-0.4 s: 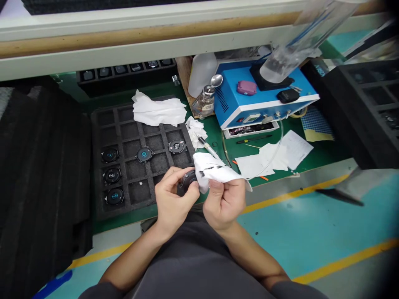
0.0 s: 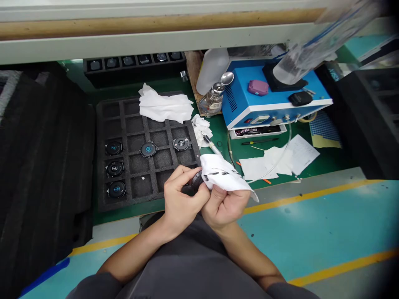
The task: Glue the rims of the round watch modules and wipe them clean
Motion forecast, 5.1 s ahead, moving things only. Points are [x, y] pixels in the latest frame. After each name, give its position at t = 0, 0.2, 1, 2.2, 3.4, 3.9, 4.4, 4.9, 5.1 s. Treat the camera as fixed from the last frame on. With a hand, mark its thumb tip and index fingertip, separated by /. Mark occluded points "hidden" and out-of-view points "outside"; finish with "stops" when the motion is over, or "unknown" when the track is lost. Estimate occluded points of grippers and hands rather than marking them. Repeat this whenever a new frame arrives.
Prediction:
round black watch module: [196, 180] [196, 182] [190, 169] [195, 164] [194, 173] [196, 169] [196, 174] [191, 177] [193, 180]
stained white wipe: [223, 174] [222, 175] [227, 169] [233, 166] [211, 154] [209, 154] [221, 165] [213, 163] [215, 167]
left hand: [204, 183]/[209, 168] [204, 185]/[212, 174] [195, 171]/[188, 163] [202, 164]/[192, 157] [208, 174]/[208, 169] [207, 169]/[209, 166] [204, 180]/[205, 169] [201, 182]/[207, 172] [203, 184]/[206, 174]
right hand: [214, 186]/[219, 178] [213, 187]/[217, 179] [244, 158]/[236, 159] [256, 152]/[255, 157] [207, 169]/[202, 168] [206, 157]/[199, 162] [229, 166]/[225, 167] [211, 177]/[198, 176] [209, 179]/[199, 176]

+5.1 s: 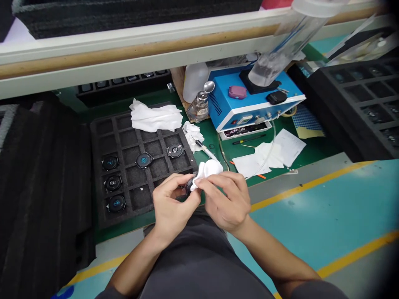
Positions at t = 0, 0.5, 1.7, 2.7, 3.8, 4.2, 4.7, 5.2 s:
round black watch module: [189, 186] [193, 178] [188, 178] [187, 174] [185, 177] [167, 174] [175, 184] [184, 181]
stained white wipe: [208, 171] hidden [200, 171] [214, 173] [195, 172] [198, 173] [181, 169] [187, 161]
left hand: [199, 189]/[200, 179] [195, 182]/[190, 176] [195, 180]/[197, 169] [192, 178]/[189, 167] [192, 180]/[187, 170] [172, 176]/[163, 169] [182, 180]/[179, 178] [186, 184]/[183, 185]
right hand: [204, 183]/[193, 182] [207, 177]/[200, 178] [205, 178]/[199, 175] [223, 166]/[218, 166] [198, 178]/[191, 178] [205, 161]/[202, 162] [182, 178]/[185, 172] [188, 166]/[188, 171]

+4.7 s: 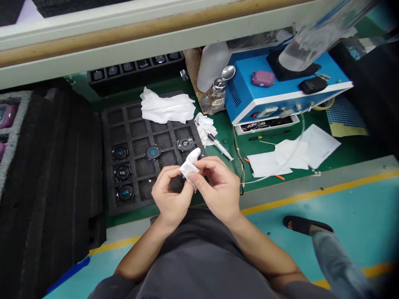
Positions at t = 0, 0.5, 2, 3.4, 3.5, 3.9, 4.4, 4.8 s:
round black watch module: [183, 179] [193, 176] [190, 173] [180, 163] [180, 164] [187, 167] [187, 166] [181, 164]
stained white wipe: [191, 164] [197, 155] [218, 161] [216, 168] [208, 170] [206, 167] [204, 176] [215, 169]
left hand: [191, 175]/[187, 173] [195, 178]/[192, 180] [196, 174]/[186, 168] [184, 164]/[177, 161] [186, 163]/[179, 160] [198, 170]/[187, 162] [203, 172]/[185, 160] [193, 165]/[178, 159]
right hand: [191, 173]/[194, 166] [198, 160]/[198, 165] [221, 152]/[222, 154] [220, 156]/[214, 156] [215, 160]/[209, 157] [208, 162]/[210, 164] [215, 170]/[204, 169] [216, 162]/[216, 161]

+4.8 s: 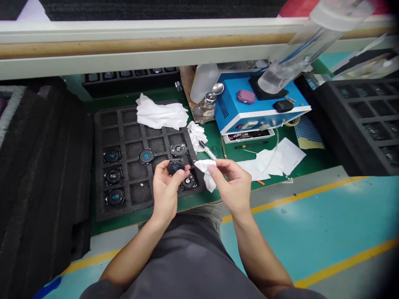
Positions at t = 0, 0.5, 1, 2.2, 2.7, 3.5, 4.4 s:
round black watch module: [176, 168] [183, 174] [172, 173] [173, 173] [174, 173] [173, 174] [170, 184]
stained white wipe: [207, 173] [198, 176] [207, 174] [207, 174] [203, 174] [195, 173] [177, 179]
left hand: [187, 169]/[173, 163] [191, 174]/[180, 169] [176, 173]/[172, 168] [177, 173]/[173, 168] [178, 173]/[174, 167] [177, 176]/[170, 171] [181, 178]/[173, 180]
right hand: [208, 167]/[208, 166] [197, 177]/[197, 177] [203, 165]/[207, 161] [203, 164]/[204, 159] [198, 166]/[197, 163] [189, 171]/[187, 173] [178, 177]/[174, 178]

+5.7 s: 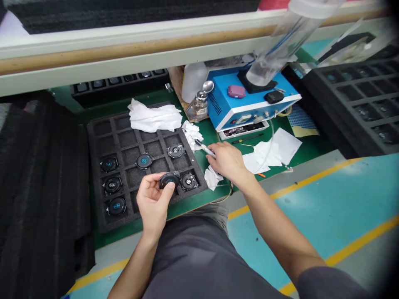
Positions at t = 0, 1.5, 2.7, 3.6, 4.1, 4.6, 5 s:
round black watch module: [169, 181] [139, 188] [139, 187] [140, 187] [140, 185] [164, 174] [179, 166]
stained white wipe: [214, 173] [214, 173] [214, 173] [214, 173] [214, 173] [214, 173] [218, 166]
glue syringe: [207, 149] [160, 132] [165, 132] [169, 130] [242, 118] [210, 142] [210, 142]
left hand: [172, 181]/[162, 178] [144, 189]/[136, 182] [144, 189]/[136, 182] [144, 188]/[137, 182] [145, 184]/[131, 172] [171, 174]/[156, 166] [185, 166]/[170, 157]
right hand: [210, 156]/[208, 152] [149, 106]/[153, 133] [148, 106]/[157, 132] [154, 101]/[160, 131] [246, 107]/[232, 112] [234, 140]/[229, 133] [223, 167]/[223, 162]

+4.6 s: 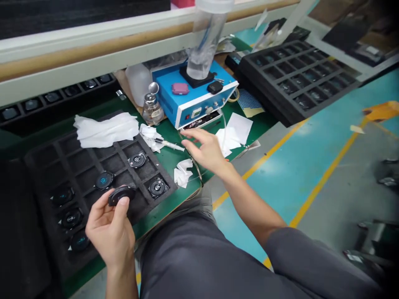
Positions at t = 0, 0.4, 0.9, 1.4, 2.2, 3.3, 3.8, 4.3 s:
round black watch module: [122, 195] [138, 181] [138, 181] [138, 185] [139, 197] [143, 203] [133, 201] [134, 196]
stained white wipe: [185, 166] [185, 167] [170, 160] stops
clean white wipe: [223, 148] [223, 148] [223, 148] [218, 151] [138, 188] [146, 188] [142, 188] [153, 186]
left hand: [128, 193]/[112, 190] [144, 180]/[128, 175] [144, 180]/[129, 178] [143, 185]/[133, 181] [147, 194]/[141, 190] [152, 199]/[146, 193] [140, 197]/[133, 204] [137, 196]/[134, 187]
right hand: [188, 140]/[184, 134] [188, 167]/[189, 162] [235, 142]/[234, 144] [232, 147]/[235, 149] [139, 188]/[136, 191] [152, 192]/[137, 197] [147, 196]/[134, 198] [153, 185]/[153, 185]

